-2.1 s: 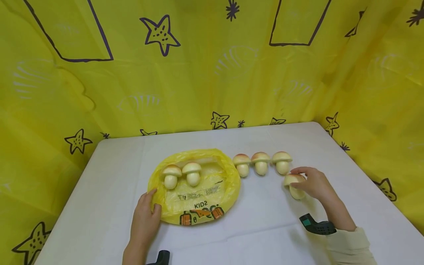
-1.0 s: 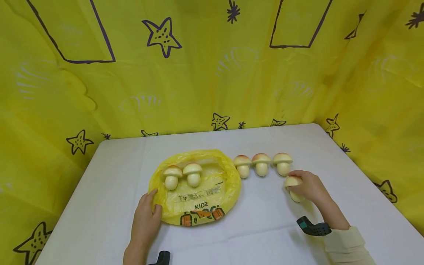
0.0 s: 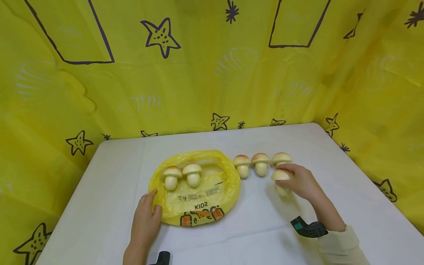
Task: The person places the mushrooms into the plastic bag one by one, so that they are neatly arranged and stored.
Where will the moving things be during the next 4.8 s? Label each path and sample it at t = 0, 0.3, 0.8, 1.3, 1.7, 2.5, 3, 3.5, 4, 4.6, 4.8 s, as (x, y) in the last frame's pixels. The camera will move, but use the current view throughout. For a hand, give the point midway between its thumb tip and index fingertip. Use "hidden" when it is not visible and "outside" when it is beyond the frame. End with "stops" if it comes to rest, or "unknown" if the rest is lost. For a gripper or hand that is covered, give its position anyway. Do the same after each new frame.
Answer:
cream toy mushroom with reddish cap: (282, 180) (279, 180) (272, 181) (263, 179) (252, 175) (236, 171) (223, 170) (214, 171) (211, 173) stops
right hand: (280, 176) (276, 175) (270, 176) (260, 175) (249, 173) (232, 168) (220, 167) (211, 168) (208, 171) stops

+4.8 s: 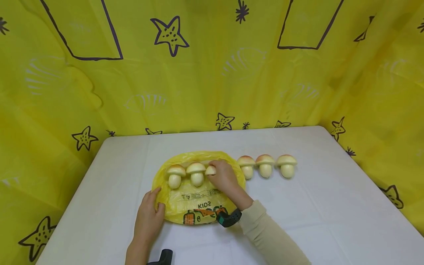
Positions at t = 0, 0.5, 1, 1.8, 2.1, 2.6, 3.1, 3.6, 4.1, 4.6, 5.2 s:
right hand: (211, 170) (211, 170) (211, 167) (212, 166) (215, 163) (222, 159) (230, 158) (240, 157) (249, 159) (246, 161) (244, 161)

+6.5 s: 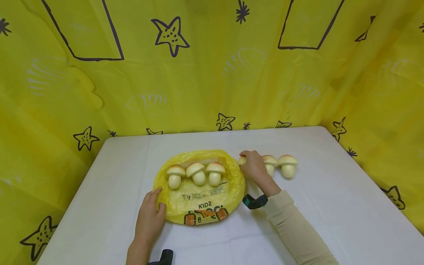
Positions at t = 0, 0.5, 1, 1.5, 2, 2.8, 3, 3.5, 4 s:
cream toy mushroom with reddish cap: (244, 163) (245, 159) (245, 158) (243, 160) (240, 164) (229, 170) (224, 175) (214, 182) (204, 186)
right hand: (245, 160) (245, 155) (244, 154) (242, 156) (238, 160) (226, 167) (221, 171) (210, 179) (199, 183)

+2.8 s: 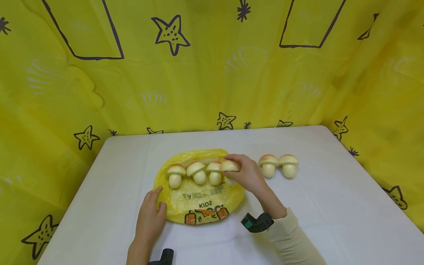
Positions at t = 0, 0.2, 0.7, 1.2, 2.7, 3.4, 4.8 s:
cream toy mushroom with reddish cap: (230, 170) (224, 175) (214, 181) (204, 185) (183, 196) (177, 198) (178, 198)
right hand: (227, 166) (222, 171) (210, 179) (200, 183) (180, 192) (175, 193) (176, 193)

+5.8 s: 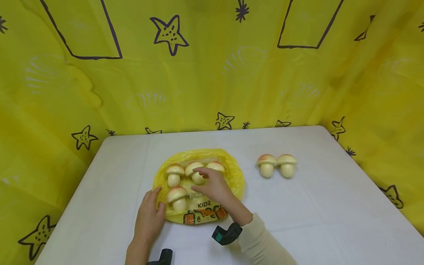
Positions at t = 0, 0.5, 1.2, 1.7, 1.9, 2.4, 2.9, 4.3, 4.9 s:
right hand: (195, 179) (209, 170) (222, 164) (230, 161) (234, 160) (243, 158) (255, 156) (267, 157) (264, 159)

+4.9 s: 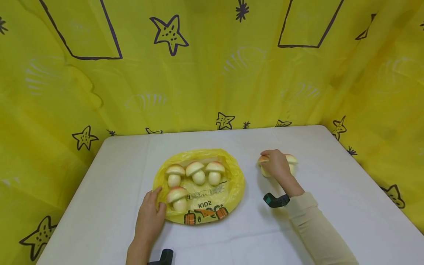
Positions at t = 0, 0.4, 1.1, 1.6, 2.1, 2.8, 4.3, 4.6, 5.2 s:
cream toy mushroom with reddish cap: (265, 166) (264, 165) (264, 167) (264, 167) (263, 167) (257, 170) (231, 178) (222, 182) (211, 186)
right hand: (265, 159) (264, 160) (263, 160) (263, 160) (262, 161) (255, 164) (227, 175) (219, 178) (208, 183)

